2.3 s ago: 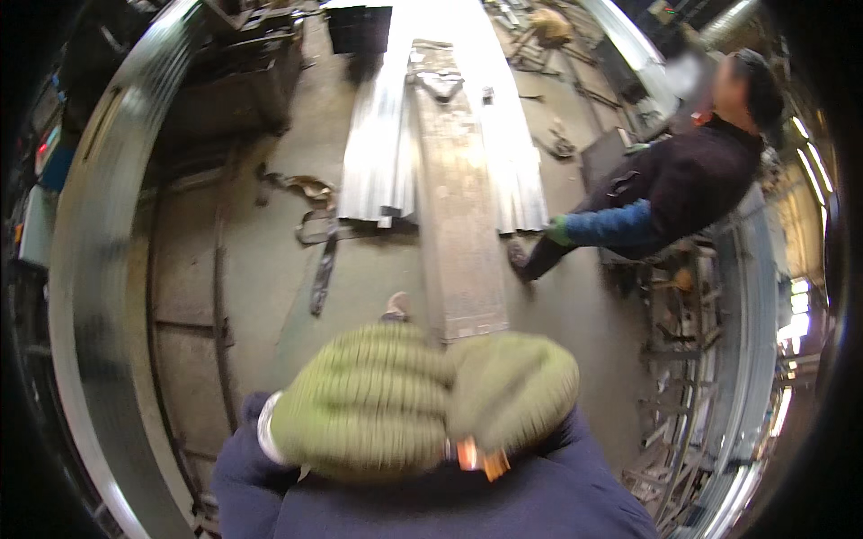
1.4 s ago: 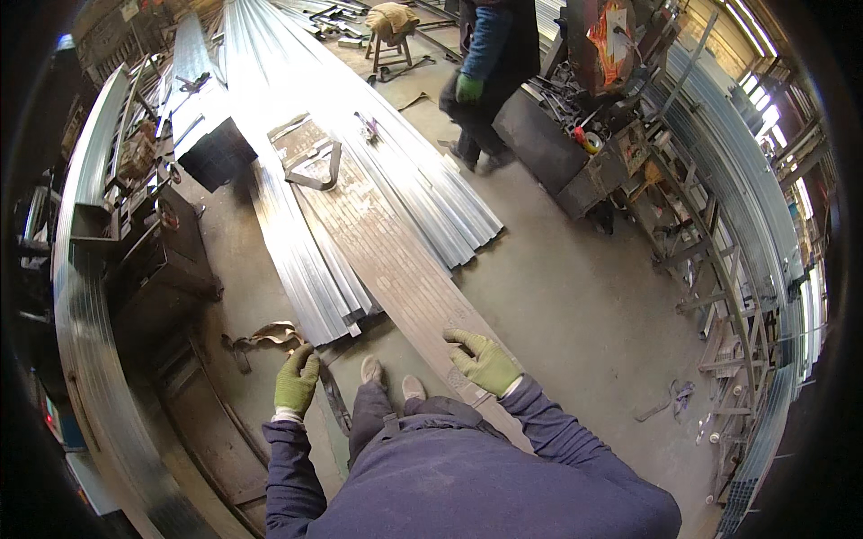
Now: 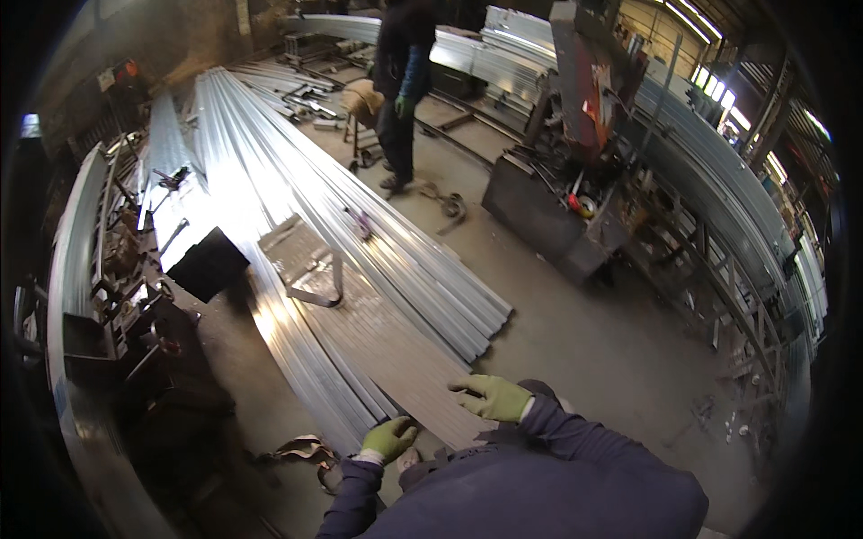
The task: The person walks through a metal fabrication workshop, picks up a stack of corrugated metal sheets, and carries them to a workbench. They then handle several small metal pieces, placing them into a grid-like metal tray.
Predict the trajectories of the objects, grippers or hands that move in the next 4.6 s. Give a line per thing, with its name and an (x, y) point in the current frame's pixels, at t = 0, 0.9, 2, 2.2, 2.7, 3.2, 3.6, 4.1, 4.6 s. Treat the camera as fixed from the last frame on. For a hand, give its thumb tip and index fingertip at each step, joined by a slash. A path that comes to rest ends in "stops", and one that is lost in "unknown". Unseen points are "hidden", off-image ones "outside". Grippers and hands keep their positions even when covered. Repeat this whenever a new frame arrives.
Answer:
left hand: (414, 432)/(410, 422) (630, 197)/(618, 201) (580, 249)/(576, 256) (588, 258)/(583, 266) (601, 284)/(595, 293) (566, 296)/(565, 301) (574, 287)/(573, 290) (585, 258)/(584, 266) (610, 359)/(612, 367)
right hand: (460, 400)/(451, 383) (629, 279)/(624, 287) (659, 226)/(655, 224) (657, 216)/(653, 214) (654, 215)/(648, 218) (644, 226)/(640, 229) (640, 223)/(634, 223) (647, 210)/(647, 207) (614, 196)/(615, 187)

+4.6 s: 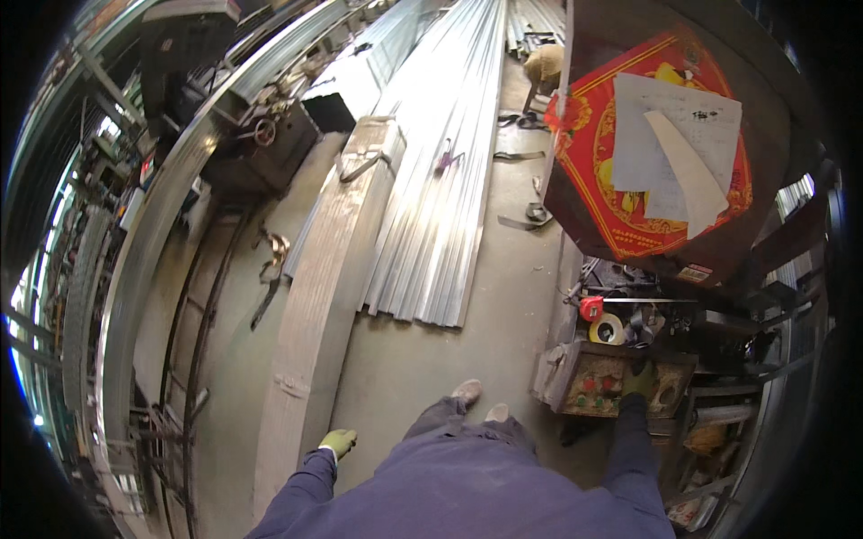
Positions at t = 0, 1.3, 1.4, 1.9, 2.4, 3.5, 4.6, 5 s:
left hand: (354, 432)/(355, 441) (334, 353)/(339, 360) (339, 367)/(344, 374) (367, 354)/(369, 362) (385, 339)/(387, 347) (318, 205)/(324, 217) (309, 181)/(309, 193) (316, 202)/(318, 214)
right hand: (627, 362)/(649, 357) (521, 304)/(531, 300) (513, 291)/(524, 287) (443, 214)/(451, 215) (447, 184)/(453, 190) (428, 137)/(430, 138) (438, 163)/(446, 175) (442, 158)/(451, 169)

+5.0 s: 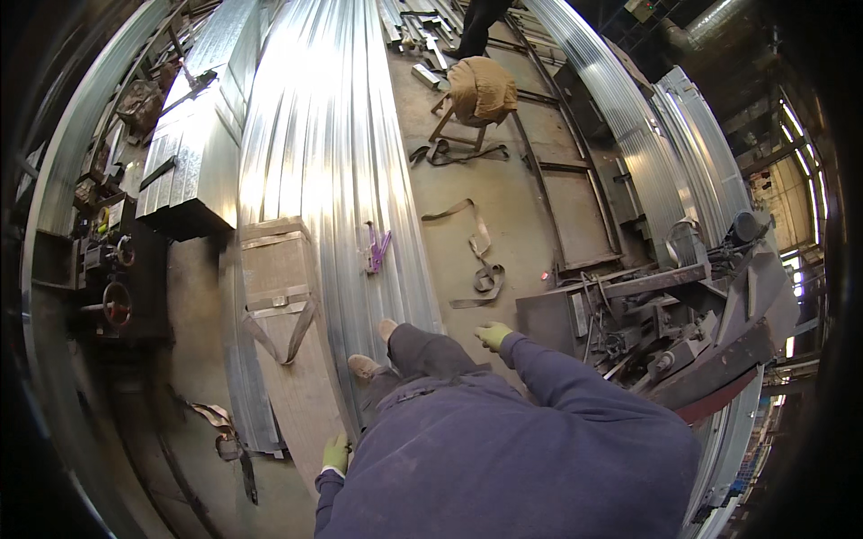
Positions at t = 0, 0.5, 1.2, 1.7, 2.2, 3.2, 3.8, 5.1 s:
left hand: (343, 433)/(349, 439) (354, 400)/(354, 413) (581, 109)/(583, 109) (569, 110)/(563, 113) (534, 86)/(524, 91) (531, 112)/(518, 118) (516, 165)/(508, 175) (520, 152)/(514, 158)
right hand: (474, 331)/(476, 330) (500, 313)/(503, 320) (544, 215)/(538, 225) (559, 203)/(553, 210) (557, 162)/(553, 166) (558, 120)/(556, 126) (555, 120)/(554, 126) (550, 121)/(548, 128)

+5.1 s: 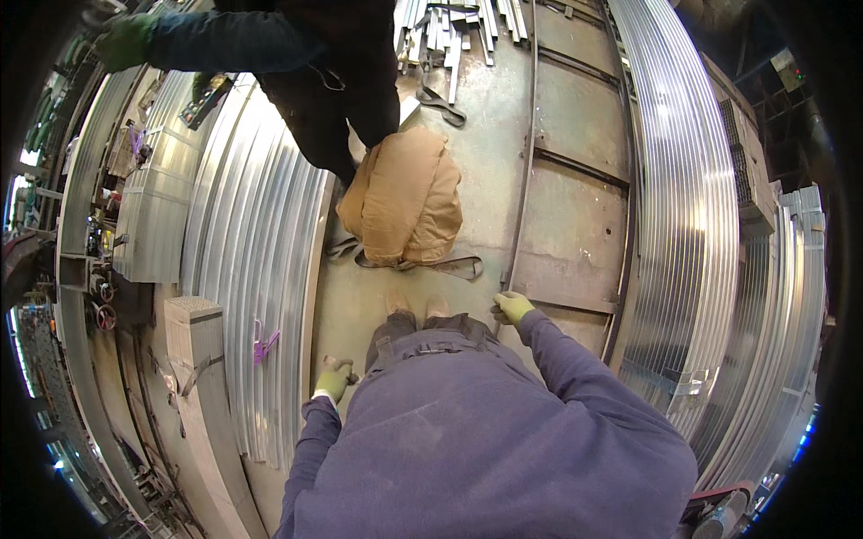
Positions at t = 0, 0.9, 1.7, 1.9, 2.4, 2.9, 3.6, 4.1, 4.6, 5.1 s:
left hand: (349, 367)/(352, 363) (366, 327)/(367, 330) (359, 424)/(353, 422) (354, 419)/(349, 415) (382, 430)/(384, 427) (401, 414)/(407, 410) (367, 373)/(375, 371) (365, 370)/(373, 369) (311, 367)/(308, 377) (309, 369)/(309, 378)
right hand: (494, 296)/(492, 301) (537, 324)/(534, 326) (499, 297)/(496, 301) (500, 303)/(497, 308) (485, 289)/(487, 290) (383, 221)/(383, 227) (313, 205)/(314, 204) (262, 259)/(268, 251) (283, 309)/(264, 308) (271, 314)/(267, 310)

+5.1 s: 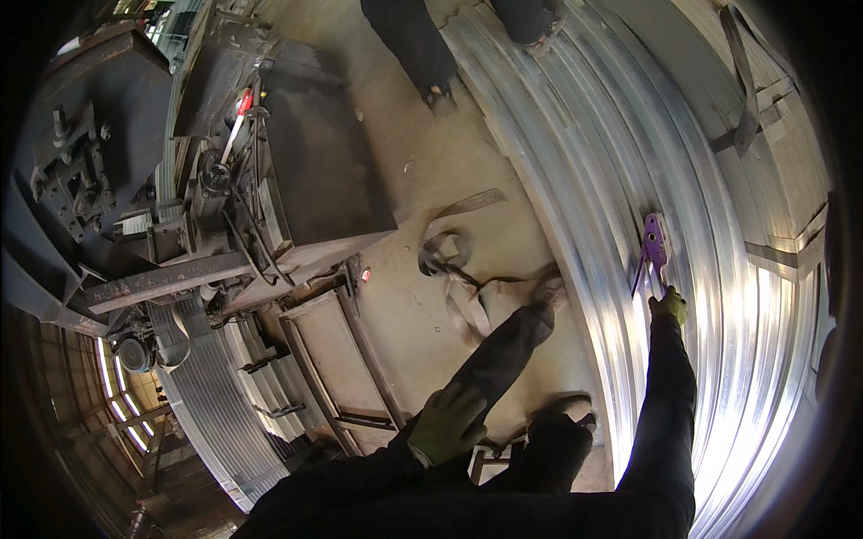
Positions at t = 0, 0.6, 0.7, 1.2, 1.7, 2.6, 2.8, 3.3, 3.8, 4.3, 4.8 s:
purple strapping tool: (654, 249) (674, 246) (667, 236) (318, 355) (313, 392) (312, 252) (299, 251) hidden hidden hidden hidden
short rectangular metal tube: (272, 213) (272, 213) (272, 213) (272, 213) (279, 201) (556, 311) (629, 370) (701, 487) hidden hidden outside
left hand: (483, 428)/(484, 399) (479, 394)/(465, 358) (474, 373)/(455, 337) (336, 384)/(363, 381) (366, 423)/(370, 424) (285, 227)/(288, 227) (289, 252)/(295, 238) (511, 223)/(512, 190) (667, 333)/(648, 293) unknown
right hand: (657, 299)/(667, 295) (709, 296)/(710, 298) (709, 298)/(712, 303) (400, 365)/(412, 351) (290, 228)/(285, 187) (547, 353)/(606, 288) (595, 421)/(655, 348) (699, 501)/(681, 422) unknown

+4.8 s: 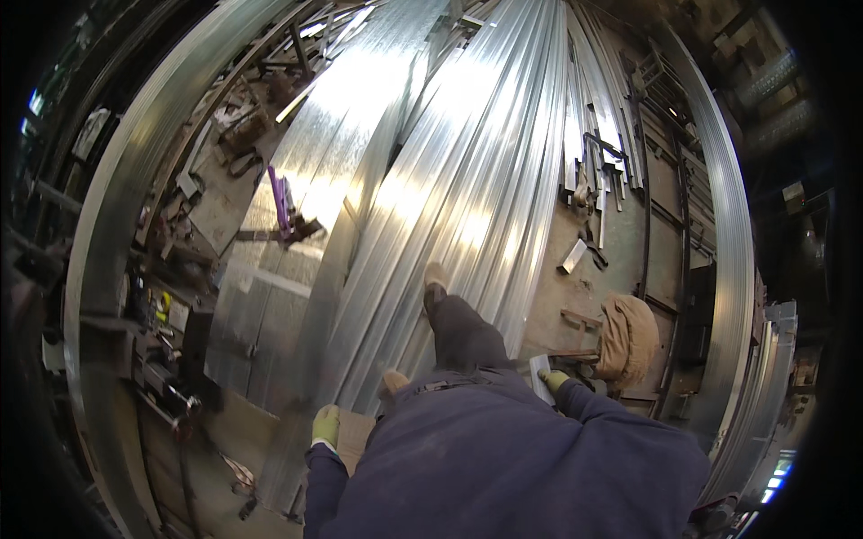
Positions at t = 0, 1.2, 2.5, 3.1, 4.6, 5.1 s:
short rectangular metal tube: (542, 379) (566, 171) outside outside outside outside
left hand: (334, 407)/(336, 406) (372, 84)/(365, 97) outside outside outside unknown
right hand: (535, 371)/(543, 376) (566, 174)/(572, 182) outside outside outside outside

